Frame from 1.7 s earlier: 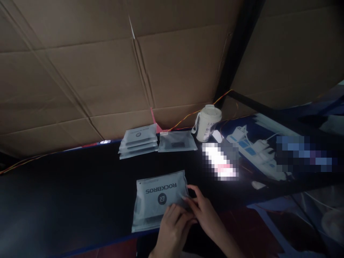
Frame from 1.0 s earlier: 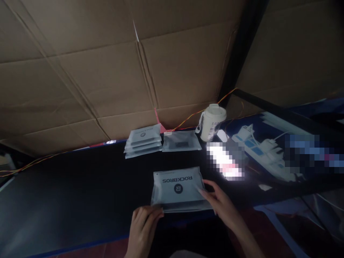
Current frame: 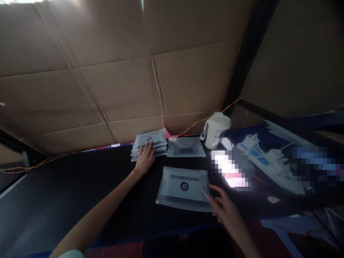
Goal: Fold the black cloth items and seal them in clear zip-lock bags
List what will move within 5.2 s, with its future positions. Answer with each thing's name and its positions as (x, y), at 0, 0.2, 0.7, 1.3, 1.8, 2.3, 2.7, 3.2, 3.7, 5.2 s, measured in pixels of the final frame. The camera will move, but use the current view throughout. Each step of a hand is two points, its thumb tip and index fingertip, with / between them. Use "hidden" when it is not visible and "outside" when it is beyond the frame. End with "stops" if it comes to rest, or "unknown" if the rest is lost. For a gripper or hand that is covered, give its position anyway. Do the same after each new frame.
frosted ROCKBROS zip-lock bag: (184, 188) (184, 189) (184, 190) (184, 190) (185, 190) (184, 189) (186, 188) (185, 187) (184, 187) (185, 179)
stack of frosted zip-lock bags: (149, 145) (149, 144) (118, 167) (97, 195) (101, 192) (110, 188) (111, 192) (118, 192) stops
left hand: (153, 156)/(156, 148) (149, 155)/(155, 151) (116, 184)/(123, 177) (112, 208)/(117, 199) (107, 175)/(92, 167) (127, 174)/(124, 162) (132, 179)/(126, 166) (138, 180)/(132, 167) (129, 184)/(129, 177) (186, 192)/(190, 189)
right hand: (208, 194)/(209, 187) (208, 194)/(208, 187) (208, 195)/(208, 188) (208, 195)/(208, 188) (208, 195)/(209, 187) (208, 196)/(209, 189) (211, 192)/(211, 185) (206, 193)/(210, 183) (206, 194)/(208, 184) (190, 194)/(181, 187)

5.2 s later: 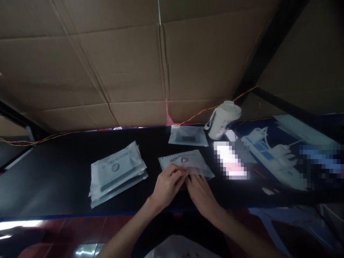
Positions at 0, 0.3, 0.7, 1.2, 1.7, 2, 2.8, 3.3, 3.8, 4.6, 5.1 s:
frosted ROCKBROS zip-lock bag: (185, 165) (188, 164) (186, 169) (182, 170) (163, 165) stops
stack of frosted zip-lock bags: (117, 173) (117, 173) (117, 173) (117, 173) (117, 173) (117, 173) (117, 173) (117, 173) (113, 169) (90, 165) (90, 165)
black cloth item: hidden hidden hidden (207, 175) (186, 169) (184, 173) (194, 169) (192, 169) (188, 169) stops
left hand: (186, 176)/(190, 174) (186, 178)/(188, 171) (182, 184)/(185, 170) (188, 197)/(184, 170) (182, 172)/(186, 172) (180, 165)/(184, 166) (183, 173)/(183, 166) (173, 171)/(172, 162) (135, 173)/(139, 162) (157, 175)/(157, 160) (187, 184)/(185, 167)

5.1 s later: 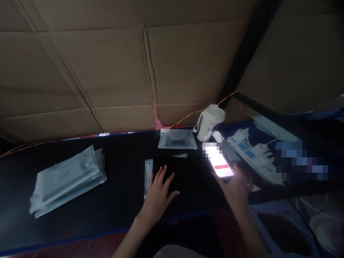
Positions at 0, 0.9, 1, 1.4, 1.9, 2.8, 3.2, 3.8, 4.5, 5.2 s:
black cloth item: (178, 176) (183, 173) (173, 174) (165, 175) (166, 166) (168, 187) stops
left hand: (178, 191)/(175, 173) (167, 164)/(168, 161) (142, 165)/(141, 160) (131, 168)/(130, 162) (136, 158)/(136, 159) (156, 171)/(159, 168) (164, 155)/(162, 150) (161, 156)/(163, 155) (163, 159)/(164, 153) (159, 167)/(162, 158)
right hand: (215, 171)/(234, 164) (202, 178)/(200, 174) (202, 177)/(201, 174) (197, 161)/(198, 155) (194, 151)/(193, 151) (205, 210)/(202, 201) (184, 151)/(184, 149) (183, 155)/(184, 156) (178, 157)/(178, 152) (177, 168)/(184, 153)

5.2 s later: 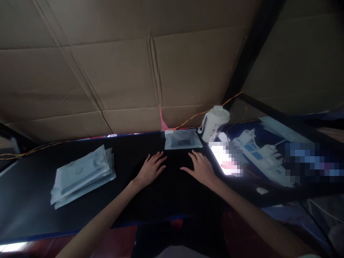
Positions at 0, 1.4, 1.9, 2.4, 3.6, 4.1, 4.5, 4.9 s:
black cloth item: (175, 185) (174, 186) (174, 183) (168, 185) stops
right hand: (182, 167)/(189, 153) (185, 199)/(183, 175) (180, 167)/(184, 154) (178, 164)/(182, 154) (140, 155)/(138, 157) (146, 157)/(140, 155) (146, 154)/(140, 154) (145, 156)/(141, 150)

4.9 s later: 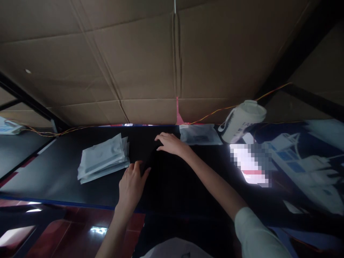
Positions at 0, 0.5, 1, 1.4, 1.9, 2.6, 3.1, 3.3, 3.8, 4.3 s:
black cloth item: (179, 179) (183, 182) (187, 189) (184, 174) (179, 169) (176, 165) (179, 165) (178, 165) stops
left hand: (148, 168)/(144, 165) (164, 223)/(169, 189) (141, 206)/(159, 199) (147, 170)/(148, 170) (141, 160)/(142, 162) (143, 152)/(141, 154) (145, 160)/(140, 162) (145, 159)/(141, 160) (141, 157)/(139, 155) (142, 151)/(141, 154)
right hand: (158, 149)/(154, 142) (198, 188)/(194, 173) (252, 237)/(229, 216) (226, 170)/(225, 169) (222, 158)/(221, 157) (211, 154)/(215, 155) (217, 154)/(219, 149) (215, 153)/(216, 146) (201, 164)/(203, 155) (201, 165)/(203, 156)

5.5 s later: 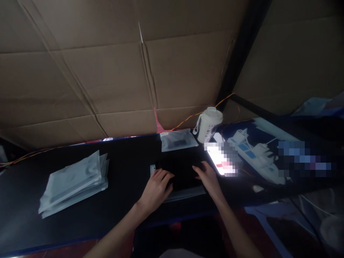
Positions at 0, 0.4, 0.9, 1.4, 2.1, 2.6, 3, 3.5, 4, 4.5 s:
black cloth item: (180, 174) (180, 174) (181, 174) (182, 174) (181, 174) (174, 173) (169, 178) stops
left hand: (170, 183)/(176, 179) (182, 184)/(180, 174) unknown
right hand: (194, 165)/(196, 164) (193, 166)/(195, 164) (198, 167)/(200, 167) (207, 176)/(214, 177) (202, 172)/(210, 171) (185, 171)/(187, 163) (174, 189)/(166, 182) (168, 198)/(158, 190) (162, 201)/(157, 188) (176, 191)/(174, 187)

